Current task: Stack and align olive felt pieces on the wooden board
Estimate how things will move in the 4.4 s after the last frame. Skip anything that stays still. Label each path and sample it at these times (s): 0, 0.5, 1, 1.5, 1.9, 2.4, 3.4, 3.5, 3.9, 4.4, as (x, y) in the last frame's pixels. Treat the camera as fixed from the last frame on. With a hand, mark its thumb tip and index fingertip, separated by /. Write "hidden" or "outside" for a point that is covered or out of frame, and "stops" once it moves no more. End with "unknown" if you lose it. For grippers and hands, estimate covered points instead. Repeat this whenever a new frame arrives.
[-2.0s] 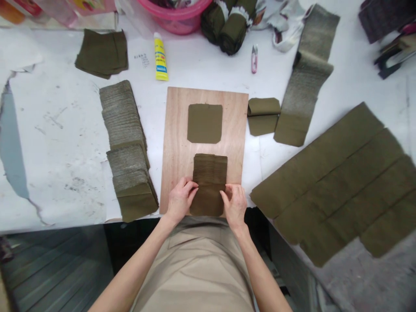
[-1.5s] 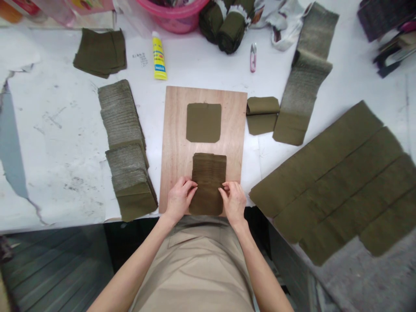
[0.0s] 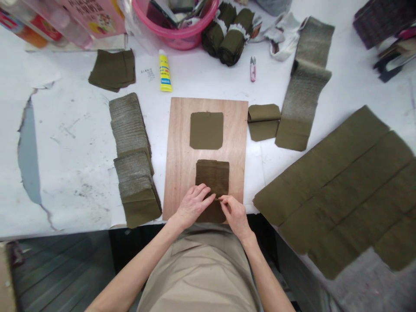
left hand: (206, 201)/(215, 195) (202, 205)/(203, 202) (203, 214)/(198, 220) (202, 212)/(194, 223) (202, 210)/(194, 223) (200, 209)/(193, 225) (197, 198)/(195, 192) (198, 196)/(196, 190) (198, 197)/(195, 195) (199, 197)/(199, 194)
right hand: (225, 203)/(221, 206) (224, 199)/(223, 194) (224, 197)/(224, 192) (224, 195)/(223, 197) (224, 195)/(223, 197) (224, 195)/(224, 197) (225, 194)/(226, 193) (225, 194)/(226, 195) (225, 195)/(225, 196) (226, 196)/(225, 198)

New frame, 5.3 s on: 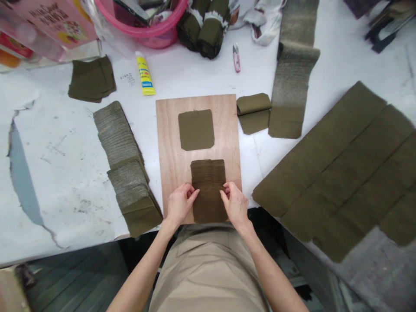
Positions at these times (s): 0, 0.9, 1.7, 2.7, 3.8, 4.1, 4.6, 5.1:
left hand: (197, 190)/(193, 196) (198, 190)/(193, 193) (199, 191)/(199, 191) (201, 198)/(197, 205) (208, 204)/(208, 188) (208, 204)/(207, 188) (203, 198)/(203, 185) (202, 190)/(207, 179)
right hand: (224, 191)/(224, 188) (223, 191)/(223, 189) (222, 191)/(223, 179) (222, 191)/(226, 176) (219, 205)/(218, 191) (221, 202)/(220, 187) (222, 189)/(221, 180) (218, 187)/(219, 187)

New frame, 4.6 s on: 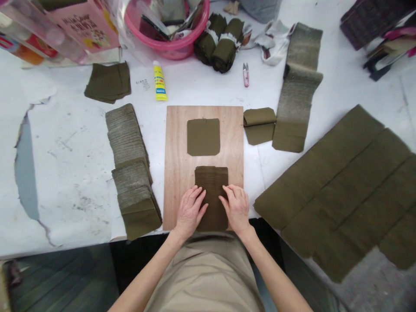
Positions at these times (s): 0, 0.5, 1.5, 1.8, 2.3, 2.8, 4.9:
fanned bunch of olive felt pieces: (212, 211) (212, 210) (212, 211) (211, 211) (211, 210) (212, 209) (327, 270)
left hand: (204, 204)/(206, 191) (204, 197)/(210, 186) (202, 198)/(198, 202) (202, 198)/(197, 204) (200, 197)/(195, 190) (203, 192)/(204, 184) (332, 269)/(297, 246)
right hand: (224, 197)/(223, 188) (221, 194)/(221, 195) (222, 196)/(223, 184) (222, 196)/(223, 183) (223, 193)/(225, 183) (220, 190)/(221, 188) (345, 278)/(339, 280)

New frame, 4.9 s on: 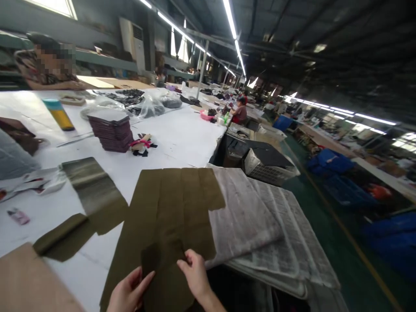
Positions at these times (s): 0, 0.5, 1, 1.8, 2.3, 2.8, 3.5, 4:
fanned bunch of olive felt pieces: (166, 274) (220, 209) (219, 204) (218, 205) (218, 206) (219, 206) (218, 199) hidden
left hand: (155, 274)/(144, 289) (211, 205)/(206, 211) (209, 202)/(207, 206) (208, 201)/(206, 207) (208, 202)/(206, 206) (208, 200)/(206, 198) (221, 200)/(213, 190) (163, 258)/(162, 250)
right hand: (178, 262)/(181, 266) (225, 203)/(224, 209) (225, 201)/(224, 204) stops

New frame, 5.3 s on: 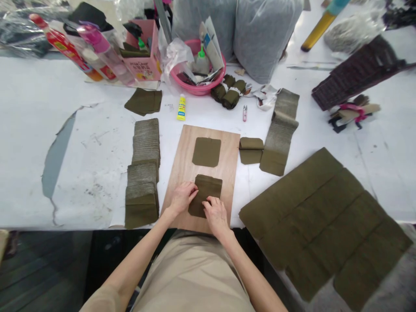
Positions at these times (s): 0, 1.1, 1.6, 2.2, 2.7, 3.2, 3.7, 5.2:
left hand: (196, 191)/(196, 192) (196, 202)/(203, 198) (198, 210)/(204, 207) (199, 205)/(203, 204) (199, 190)/(201, 188) stops
right hand: (207, 207)/(203, 202) (214, 199)/(212, 192) (214, 195)/(213, 188) (214, 195)/(217, 188) (213, 195)/(215, 192) (217, 193)/(218, 193) (218, 192)/(218, 194) (218, 193)/(220, 187)

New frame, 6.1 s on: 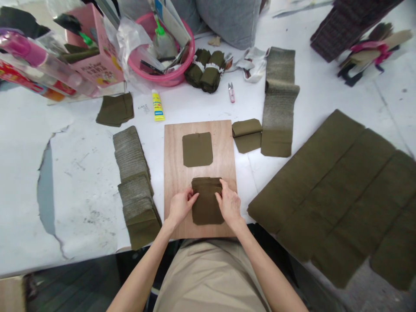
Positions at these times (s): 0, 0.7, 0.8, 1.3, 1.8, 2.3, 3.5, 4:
left hand: (197, 194)/(193, 198) (197, 194)/(192, 198) (197, 194)/(192, 198) (196, 194)/(192, 196) (197, 193)/(199, 184) (197, 193)/(195, 194) (197, 189)/(194, 190) (198, 189)/(194, 190)
right hand: (219, 193)/(221, 180) (219, 192)/(221, 182) (219, 192)/(220, 182) (221, 193)/(222, 183) (217, 192)/(217, 192) (219, 190)/(220, 184) (219, 187)/(220, 181) (219, 187)/(220, 181)

